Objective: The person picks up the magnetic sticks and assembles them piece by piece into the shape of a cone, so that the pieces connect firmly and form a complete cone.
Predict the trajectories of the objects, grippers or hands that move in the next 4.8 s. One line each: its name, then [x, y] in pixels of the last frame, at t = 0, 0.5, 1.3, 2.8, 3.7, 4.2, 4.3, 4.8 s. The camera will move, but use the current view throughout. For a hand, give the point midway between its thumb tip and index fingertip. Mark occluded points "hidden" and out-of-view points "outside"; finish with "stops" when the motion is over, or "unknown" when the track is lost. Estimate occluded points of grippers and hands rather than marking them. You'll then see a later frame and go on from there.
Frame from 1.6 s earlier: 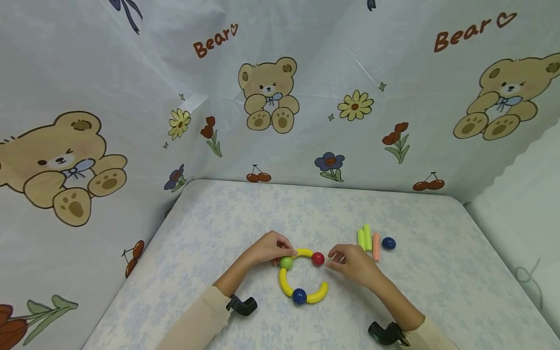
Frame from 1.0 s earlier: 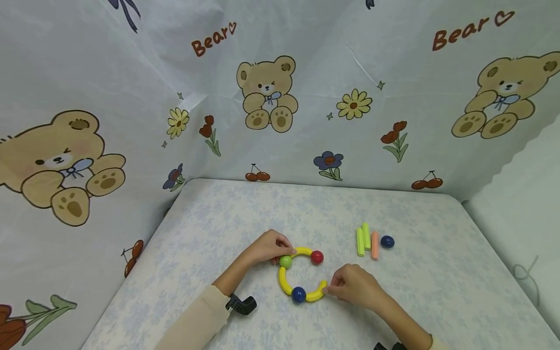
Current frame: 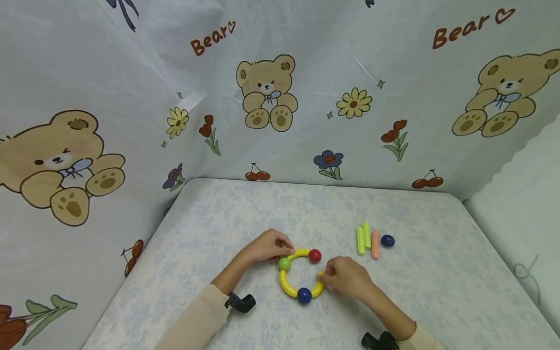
right hand: [327, 283] [327, 285] [332, 272] [328, 265] [365, 238] [382, 240] stops

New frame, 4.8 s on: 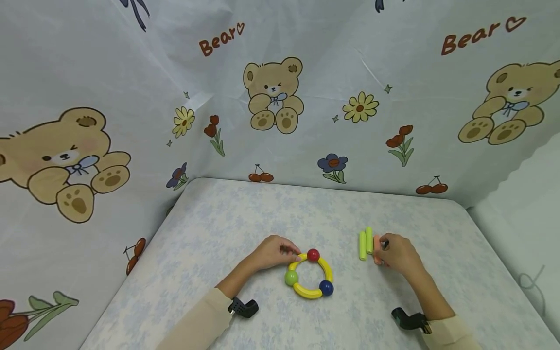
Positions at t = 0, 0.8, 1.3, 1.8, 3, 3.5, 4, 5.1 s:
pink magnetic stick: [377, 249] [380, 241] [363, 233] [346, 236] [317, 241] [316, 241] [317, 242] [326, 247]
right hand: [383, 249] [387, 243] [368, 240] [349, 241] [319, 246] [319, 246] [324, 252] [330, 266]

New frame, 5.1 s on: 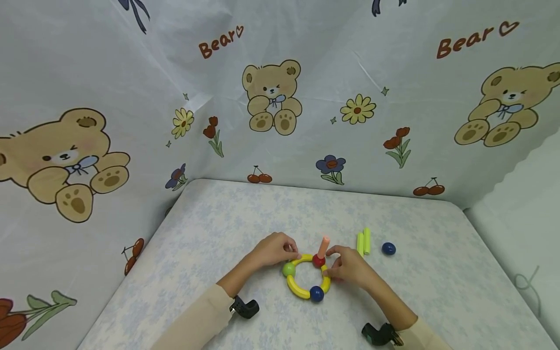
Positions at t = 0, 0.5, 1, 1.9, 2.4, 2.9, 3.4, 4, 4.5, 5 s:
pink magnetic stick: [324, 247] [327, 248] [327, 249] [334, 265] [332, 272] stops
left hand: [303, 259] [301, 256] [293, 267] [305, 254] [311, 253] [307, 252] [300, 257] stops
right hand: [328, 267] [330, 266] [327, 265] [334, 279] [332, 286] [337, 288] [355, 256] [371, 233] [373, 238] [371, 240]

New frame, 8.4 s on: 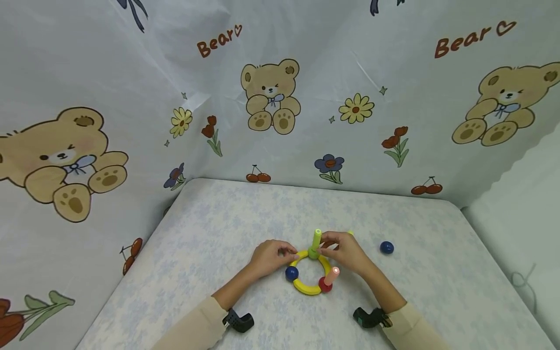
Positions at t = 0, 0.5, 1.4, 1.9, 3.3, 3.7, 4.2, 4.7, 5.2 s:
pink magnetic stick: [332, 275] [332, 275] [322, 277] [308, 276] [302, 271] [301, 271] [294, 262] stops
lime green magnetic stick: [316, 241] [316, 240] [326, 241] [330, 247] [334, 252] [333, 253] [332, 257] [330, 266] [331, 267]
left hand: [302, 256] [301, 262] [298, 258] [298, 251] [296, 261] [293, 269] [295, 258] [297, 253] [297, 253]
right hand: [320, 248] [320, 253] [328, 255] [330, 261] [336, 268] [336, 268] [336, 271] [338, 275] [356, 237]

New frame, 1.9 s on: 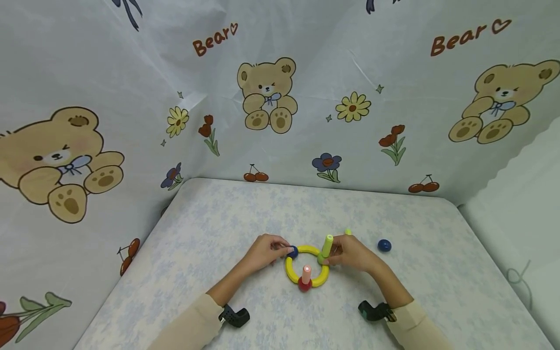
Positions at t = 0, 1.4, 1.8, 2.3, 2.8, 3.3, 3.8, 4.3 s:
pink magnetic stick: [306, 275] [300, 270] [299, 270] [292, 261] stops
lime green magnetic stick: [327, 246] [331, 251] [331, 252] [329, 256] [328, 264] stops
left hand: [296, 250] [294, 260] [291, 268] [293, 257] [295, 252] stops
right hand: [328, 260] [334, 266] [333, 266] [334, 270] [336, 274] [353, 235] [352, 245] [353, 248]

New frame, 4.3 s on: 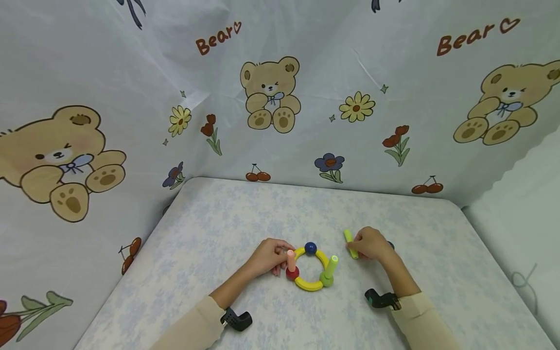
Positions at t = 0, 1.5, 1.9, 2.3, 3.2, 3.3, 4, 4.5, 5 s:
lime green magnetic stick: [351, 244] [328, 233] [324, 233] [320, 234] [315, 236] stops
right hand: [355, 249] [331, 237] [327, 238] [323, 239] [320, 241] [320, 241] [346, 223] [374, 224] [401, 241]

